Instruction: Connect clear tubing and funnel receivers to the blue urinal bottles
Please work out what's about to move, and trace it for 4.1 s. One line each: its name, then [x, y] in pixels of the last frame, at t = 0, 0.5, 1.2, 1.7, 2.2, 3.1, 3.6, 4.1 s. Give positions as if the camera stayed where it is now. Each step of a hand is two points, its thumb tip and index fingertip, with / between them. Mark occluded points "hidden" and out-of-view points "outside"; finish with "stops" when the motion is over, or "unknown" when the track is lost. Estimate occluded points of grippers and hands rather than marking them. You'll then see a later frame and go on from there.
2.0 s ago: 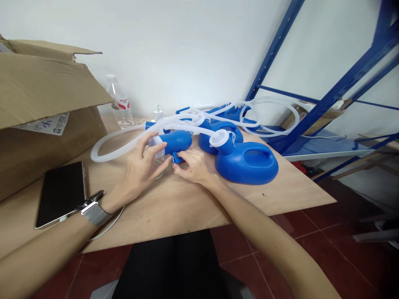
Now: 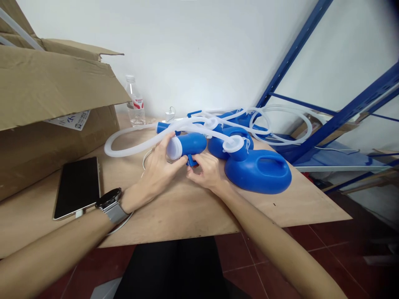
blue funnel receiver with white cap: [190, 145] [189, 144] [191, 142] [190, 142] [188, 145] [184, 154] [179, 149] [181, 151]
left hand: [181, 157]/[172, 132] [178, 158]/[179, 156] [177, 159]/[181, 160] [179, 162]/[188, 153] [177, 158]/[181, 146] [178, 164]/[181, 155] [169, 153]/[171, 144] [169, 152]/[172, 145]
right hand: [189, 165]/[191, 164] [186, 165]/[190, 165] [186, 162]/[189, 159] [186, 161]/[190, 159] [191, 154]/[189, 163] [199, 142]/[192, 141] [195, 145]/[191, 136] [197, 149]/[190, 138]

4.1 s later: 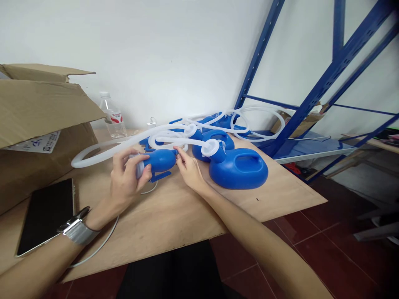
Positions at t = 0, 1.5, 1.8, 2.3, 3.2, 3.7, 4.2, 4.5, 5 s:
blue funnel receiver with white cap: [160, 160] [155, 163] [156, 165] [160, 168] [156, 162] [155, 161] [158, 162] [162, 165] [169, 170]
coiled clear tube with cap: [176, 140] [180, 148] stops
left hand: [147, 163]/[148, 156] [132, 158]/[135, 155] [135, 161]/[138, 161] [144, 165]/[145, 160] [134, 154]/[139, 152] [133, 153]/[138, 151] [150, 162]/[140, 146] [160, 169]/[148, 147] [162, 178]/[160, 152]
right hand: [178, 156]/[171, 146] [179, 159]/[174, 152] [180, 159]/[174, 154] [179, 154]/[179, 165] [176, 155]/[173, 153] [174, 158]/[172, 151] [178, 157]/[176, 149] [175, 171]/[170, 149] [166, 182]/[169, 157]

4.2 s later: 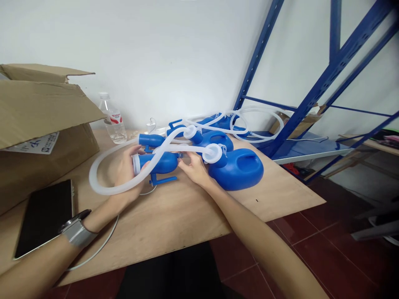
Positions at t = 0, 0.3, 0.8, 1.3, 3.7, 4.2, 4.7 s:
blue funnel receiver with white cap: [158, 163] [162, 166] [169, 170] [170, 167] hidden [350, 140] [312, 112]
coiled clear tube with cap: [182, 148] [183, 149] [183, 149] [183, 149] hidden [261, 153] [255, 152]
long clear tube with cap: [96, 188] [96, 188] [96, 188] [79, 179] [73, 167] stops
left hand: [150, 163]/[140, 147] [160, 169]/[148, 148] [162, 179]/[160, 153] [128, 149]/[160, 158] [125, 150]/[141, 163] [130, 151]/[145, 164] [131, 151]/[146, 166]
right hand: [178, 158]/[176, 150] [174, 171]/[169, 150] [166, 183]/[169, 158] [173, 179]/[173, 151] unknown

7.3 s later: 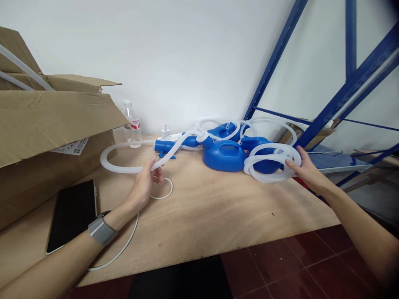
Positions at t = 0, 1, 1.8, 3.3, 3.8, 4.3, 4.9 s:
long clear tube with cap: [107, 165] [100, 169] [73, 209] [61, 212] [79, 218] [124, 204] [124, 204]
blue urinal bottle: [224, 155] [217, 162] [207, 173] [212, 175] stops
white plastic ring: hidden hidden [177, 151] [180, 155] [182, 154] [187, 153] [187, 154]
left hand: [156, 156]/[163, 165] [112, 152]/[138, 150] [173, 165]/[164, 153] [173, 161]/[155, 176] [185, 159]/[181, 157] [197, 153]/[180, 161] [196, 157]/[180, 163]
right hand: [284, 159]/[297, 146] [188, 152]/[198, 139] [180, 164]/[192, 157] [183, 174]/[187, 158] [183, 173]/[186, 157] stops

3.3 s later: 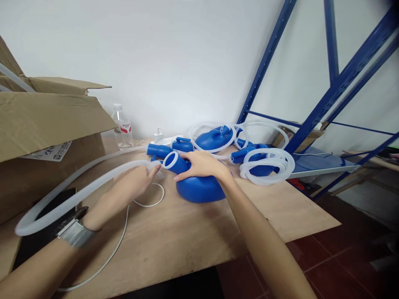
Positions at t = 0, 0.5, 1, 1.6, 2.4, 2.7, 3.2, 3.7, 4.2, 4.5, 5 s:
long clear tube with cap: [22, 229] [35, 238] [98, 218] stops
blue urinal bottle: [202, 180] [203, 180] [204, 181] [203, 181] [207, 182] [211, 182] [217, 173] [216, 167] stops
blue funnel receiver: [159, 151] [159, 151] [159, 151] [159, 151] [159, 151] [159, 151] [159, 151] [159, 151] [159, 151] [162, 157] [163, 163]
white plastic ring: [170, 159] [171, 159] [177, 157] [177, 158] [166, 143] [157, 162] [174, 186] [178, 198] [181, 209] stops
left hand: [163, 166]/[143, 182] [173, 164]/[170, 162] [186, 157]/[169, 166] [185, 161]/[168, 168] [178, 154]/[157, 156] [171, 172]/[151, 175] [175, 199]/[172, 201] [188, 219]/[181, 217] [152, 158]/[150, 146] [157, 160]/[154, 150] [163, 170]/[161, 159]
right hand: [173, 180]/[178, 163] [173, 178]/[177, 162] [171, 180]/[176, 161] [174, 181]/[175, 161] [180, 182]/[178, 167] [179, 183]/[182, 166] [187, 163]/[194, 149] [167, 156]/[167, 150] [170, 166]/[165, 159] [165, 168]/[164, 148] [162, 173]/[159, 153]

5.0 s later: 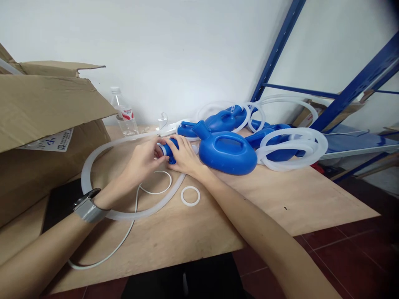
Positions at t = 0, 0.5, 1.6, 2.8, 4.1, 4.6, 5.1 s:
blue funnel receiver: [170, 149] [167, 152] [147, 145] [154, 148] [154, 146] [161, 152] [162, 157]
left hand: [169, 157]/[167, 146] [165, 162]/[162, 151] [147, 141]/[140, 136] [153, 146]/[146, 139] [154, 144]/[146, 146] [160, 156]/[157, 146] [168, 161]/[162, 149]
right hand: [169, 160]/[165, 139] [168, 160]/[159, 145] [172, 147]/[171, 147] [178, 141]/[180, 147] unknown

